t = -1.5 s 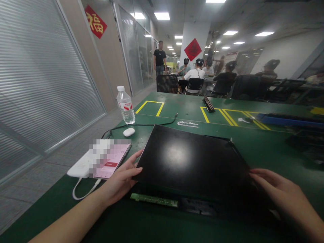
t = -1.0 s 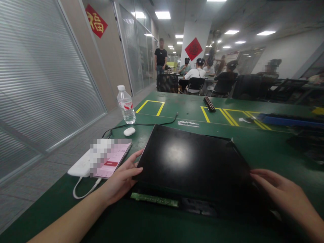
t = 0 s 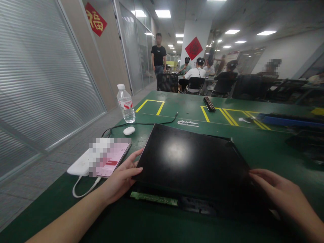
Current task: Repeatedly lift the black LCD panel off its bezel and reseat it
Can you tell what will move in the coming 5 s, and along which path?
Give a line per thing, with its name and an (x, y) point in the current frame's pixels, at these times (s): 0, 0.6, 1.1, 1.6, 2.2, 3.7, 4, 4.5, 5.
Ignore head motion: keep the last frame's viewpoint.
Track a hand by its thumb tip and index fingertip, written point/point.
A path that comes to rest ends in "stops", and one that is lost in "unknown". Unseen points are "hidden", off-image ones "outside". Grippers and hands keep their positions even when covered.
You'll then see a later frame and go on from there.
left hand: (145, 167)/(146, 149) (145, 162)/(147, 147) (146, 168)/(147, 154) (146, 170)/(148, 159) (146, 172)/(147, 159) (145, 173)/(148, 158) (145, 173)/(148, 158) (131, 151)/(128, 134) (127, 151)/(121, 131)

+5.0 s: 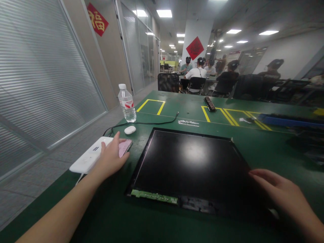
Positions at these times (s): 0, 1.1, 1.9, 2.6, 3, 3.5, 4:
left hand: (128, 150)/(122, 130) (125, 155)/(118, 138) (111, 157)/(116, 140) (122, 151)/(115, 137) stops

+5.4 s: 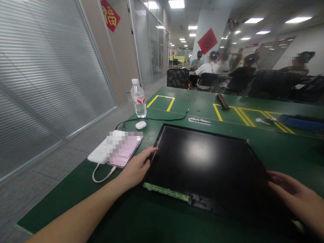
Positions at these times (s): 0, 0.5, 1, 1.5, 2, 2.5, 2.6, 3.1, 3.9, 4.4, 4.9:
left hand: (151, 160)/(158, 149) (155, 157)/(156, 146) (162, 166)/(160, 149) (161, 161)/(160, 144) (161, 162)/(161, 144) (161, 162)/(161, 144) (161, 162)/(161, 144) (161, 161)/(161, 144) (161, 167)/(163, 146) (161, 167)/(166, 147) (161, 169)/(166, 145)
right hand: (271, 180)/(269, 177) (273, 180)/(268, 178) (271, 180)/(265, 177) (270, 179)/(265, 176) (270, 179)/(264, 176) (269, 179)/(265, 176) (270, 180)/(264, 176) (270, 179)/(264, 176) (270, 180)/(265, 177) (269, 178)/(266, 170) (272, 175)/(270, 171)

